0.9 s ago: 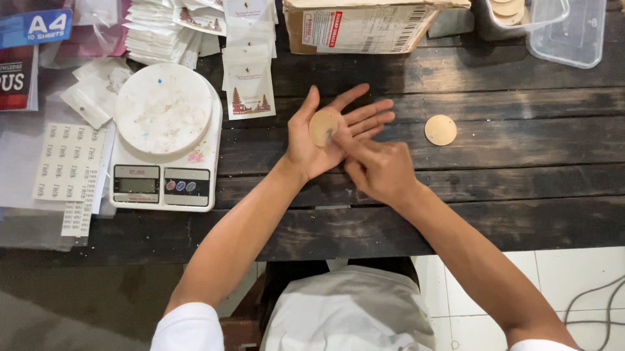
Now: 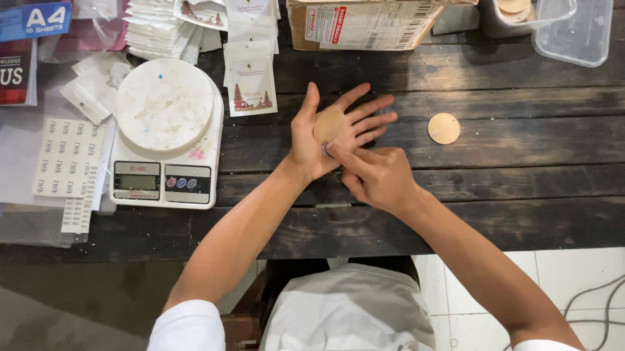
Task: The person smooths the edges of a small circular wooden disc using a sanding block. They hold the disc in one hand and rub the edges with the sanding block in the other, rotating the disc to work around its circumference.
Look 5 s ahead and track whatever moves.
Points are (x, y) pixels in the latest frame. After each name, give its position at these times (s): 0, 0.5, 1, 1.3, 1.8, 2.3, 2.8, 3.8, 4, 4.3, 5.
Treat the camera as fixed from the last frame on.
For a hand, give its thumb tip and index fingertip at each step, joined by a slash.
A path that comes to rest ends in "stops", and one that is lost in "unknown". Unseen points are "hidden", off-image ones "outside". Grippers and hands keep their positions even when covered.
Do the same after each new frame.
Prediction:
round wooden disc: (329, 126) (339, 129) (339, 128) (340, 127) (338, 131) (339, 128) (340, 129) (337, 128) (341, 131) (340, 132) (334, 126)
small gray sandpaper piece: (326, 149) (344, 121) (332, 131) (328, 136) (337, 131) (329, 139) (337, 127) (327, 144) (328, 143) (330, 142) (334, 140)
left hand: (306, 82)/(369, 82) (323, 89)/(378, 93) (328, 90)/(382, 95) (334, 90)/(385, 94) (330, 87)/(386, 90) (332, 90)/(380, 93) (332, 90)/(383, 93) (328, 88)/(378, 95) (333, 90)/(382, 94) (334, 89)/(384, 93) (319, 85)/(371, 87)
right hand: (348, 159)/(345, 165) (357, 138)/(348, 142) (347, 152)/(331, 136) (338, 155)/(327, 135) (355, 138)/(343, 127) (345, 151)/(334, 134) (352, 141)/(341, 119) (345, 154)/(331, 139) (356, 136)/(342, 118) (359, 138)/(341, 118) (351, 153)/(334, 137)

